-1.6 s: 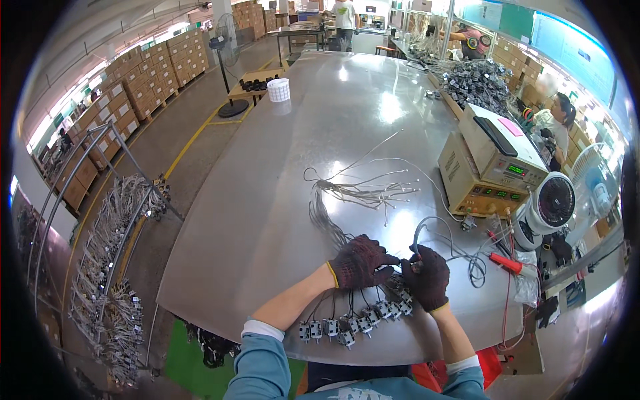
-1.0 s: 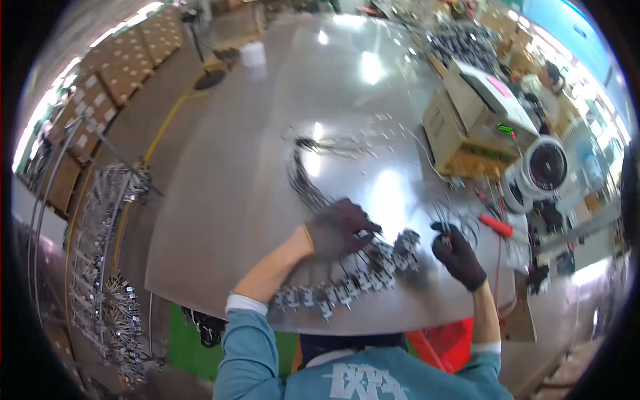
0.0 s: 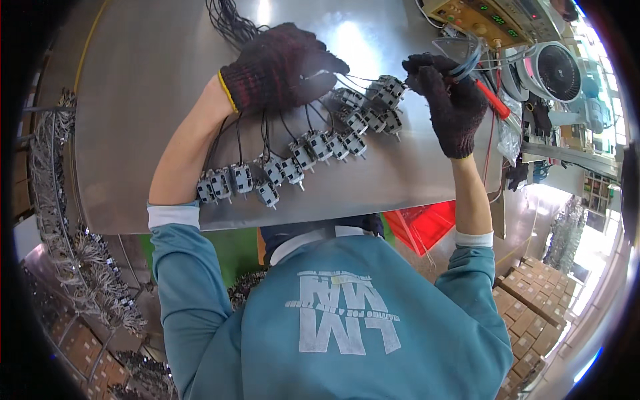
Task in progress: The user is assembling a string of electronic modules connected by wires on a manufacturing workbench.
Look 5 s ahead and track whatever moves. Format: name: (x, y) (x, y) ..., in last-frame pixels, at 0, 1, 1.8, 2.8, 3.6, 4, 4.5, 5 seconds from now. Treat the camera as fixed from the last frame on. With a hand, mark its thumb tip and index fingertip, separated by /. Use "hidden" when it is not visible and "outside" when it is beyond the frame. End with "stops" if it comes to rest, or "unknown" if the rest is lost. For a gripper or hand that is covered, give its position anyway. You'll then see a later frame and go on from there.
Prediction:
test clip with grey cable: (446, 80) (422, 74) (396, 75) (439, 109) (432, 133) (406, 118) (403, 134) (394, 135)
left hand: (325, 77)/(340, 67) (332, 79)/(340, 69) (332, 72)/(340, 61) (331, 70)/(336, 57) (330, 69)/(335, 56) (330, 69)/(336, 57) (327, 68)/(334, 55) (330, 63)/(337, 51)
right hand: (424, 70)/(417, 60) (402, 75)/(402, 57) (373, 83)/(372, 59) (418, 99)/(421, 87) (393, 120)/(397, 93) (375, 120)/(382, 95) (385, 132)/(383, 108) (374, 133)/(376, 107)

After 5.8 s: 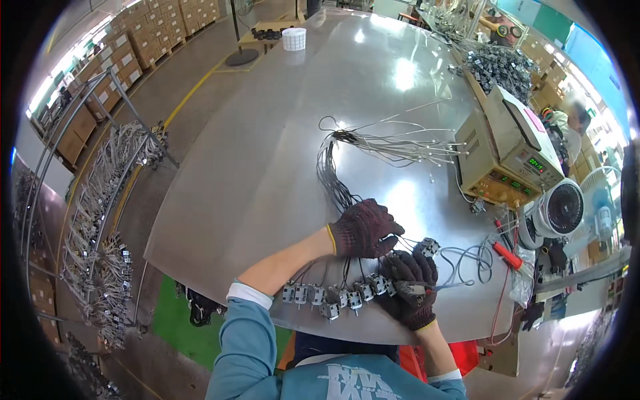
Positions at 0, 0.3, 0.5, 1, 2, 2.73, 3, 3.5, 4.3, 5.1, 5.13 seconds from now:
bundle of wired grey modules: (362, 270) (371, 264) (370, 267) (372, 269) (376, 266) (364, 273) (362, 273) stops
test clip with grey cable: (412, 289) (420, 279) (418, 281) (423, 278) (430, 270) (421, 277) (419, 281) (417, 281) (402, 293) (391, 318) (389, 316)
left hand: (392, 242)/(399, 234) (394, 233)/(398, 227) (395, 233)/(398, 228) (392, 234)/(389, 229) (385, 231)/(385, 221) (383, 231)/(387, 218) (382, 231)/(383, 217) (382, 233)/(381, 221) stops
right hand: (382, 288)/(397, 259) (388, 283)/(399, 254) (387, 284)/(397, 256) (388, 280)/(394, 259) (417, 279)/(422, 258) (404, 278)/(411, 260) (403, 283)/(411, 263) (403, 281)/(410, 262) (386, 293)/(393, 275) (374, 313)/(382, 295) (373, 313)/(380, 295)

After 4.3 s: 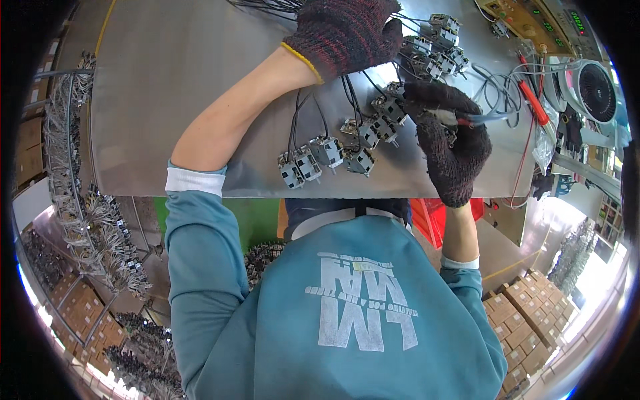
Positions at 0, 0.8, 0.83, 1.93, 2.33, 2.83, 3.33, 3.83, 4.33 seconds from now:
bundle of wired grey modules: (372, 86) (370, 89) (370, 89) (392, 54) (410, 39) (414, 19) (414, 22) (415, 19) (412, 30)
test clip with grey cable: (447, 118) (438, 158) (434, 154) (434, 134) (464, 109) (477, 83) (486, 90) (478, 75) (480, 75)
left hand: (397, 25)/(390, 11) (397, 28)/(390, 12) (397, 28)/(390, 12) (372, 99)/(377, 46) (394, 129)/(436, 75) (375, 133)/(439, 70) (399, 136)/(444, 68) (395, 121)/(435, 56) (391, 122)/(428, 54)
right hand: (423, 116)/(430, 87) (409, 150)/(418, 119) (408, 149)/(416, 119) (409, 137)/(426, 98) (449, 111)/(452, 72) (474, 85)/(475, 50) (471, 96)/(470, 76) (459, 88)/(463, 57) (460, 78)/(457, 59)

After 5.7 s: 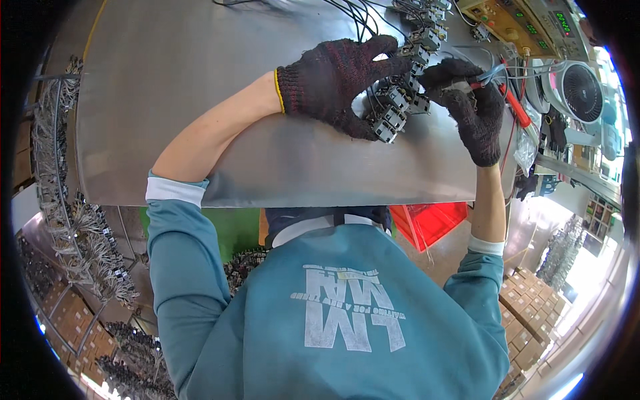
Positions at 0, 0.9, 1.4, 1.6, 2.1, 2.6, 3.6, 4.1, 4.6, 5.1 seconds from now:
bundle of wired grey modules: (398, 42) (393, 40) (392, 41) (393, 42) (390, 43) (388, 44) (389, 48) (386, 47) (378, 26) (385, 20)
test clip with grey cable: (460, 87) (452, 101) (439, 113) (453, 131) (451, 126) (441, 121) (436, 131) (424, 128) (450, 137) (468, 125)
left hand: (370, 129)/(406, 64) (373, 125)/(409, 67) (372, 124)/(408, 67) (371, 126)/(411, 67) (369, 125)/(407, 67) (367, 127)/(405, 65) (370, 125)/(409, 68) (367, 122)/(404, 66) (370, 135)/(409, 74) (370, 140)/(416, 73)
right hand: (445, 88)/(439, 66) (426, 94)/(430, 71) (419, 113)/(420, 89) (429, 123)/(431, 98) (425, 117)/(431, 94) (421, 116)/(421, 95) (414, 130)/(416, 105) (402, 126)/(403, 104) (430, 135)/(430, 114) (471, 111)/(463, 105)

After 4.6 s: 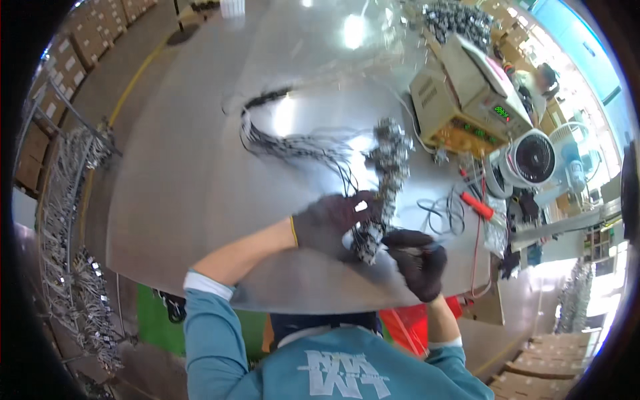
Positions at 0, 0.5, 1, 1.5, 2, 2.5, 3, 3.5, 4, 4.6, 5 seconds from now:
bundle of wired grey modules: (360, 176) (365, 170) (365, 170) (365, 170) (362, 168) (355, 172) (347, 206) (341, 221) (334, 192) (339, 73) (348, 36)
test clip with grey cable: (412, 251) (439, 236) (443, 241) (443, 241) (443, 241) (440, 241) (445, 240) (449, 246) stops
left hand: (356, 258)/(382, 211) (357, 261)/(387, 209) (354, 263)/(384, 211) (351, 266)/(378, 216) (306, 142)/(314, 139) (305, 147)/(303, 140) (311, 157)/(297, 167) (305, 155)/(301, 155) (286, 126)/(286, 119) (246, 106)/(250, 103) (245, 107)/(248, 102)
right hand: (396, 254)/(394, 240) (435, 224)/(430, 220) (432, 235)/(431, 224) (418, 243)/(426, 230) (416, 242)/(427, 238) (408, 245)/(420, 244) (435, 230)/(430, 221) (360, 289)/(369, 254) (301, 273)/(289, 253) (303, 95)/(299, 75) (290, 105)/(291, 96)

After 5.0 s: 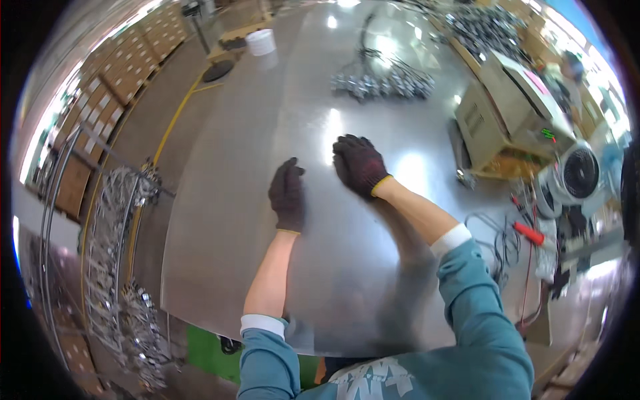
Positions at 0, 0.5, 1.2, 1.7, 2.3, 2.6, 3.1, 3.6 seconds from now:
single module with white wire: (465, 179) (465, 179) (447, 231) (439, 329) (392, 332) (393, 338) (397, 328) (384, 326)
left hand: (293, 168)/(295, 160) (293, 168)/(296, 163) (296, 169)/(299, 162) (297, 172)/(300, 166) (320, 162)/(321, 155) (324, 168)/(325, 162) (344, 159)/(347, 158) (368, 263)/(379, 247)
right hand: (338, 159)/(337, 149) (364, 200)/(362, 192) (428, 224)/(430, 220) (415, 310)/(418, 296) (418, 299)/(415, 295) (421, 302)/(419, 298) (417, 287)/(420, 279) (406, 275)/(387, 255)

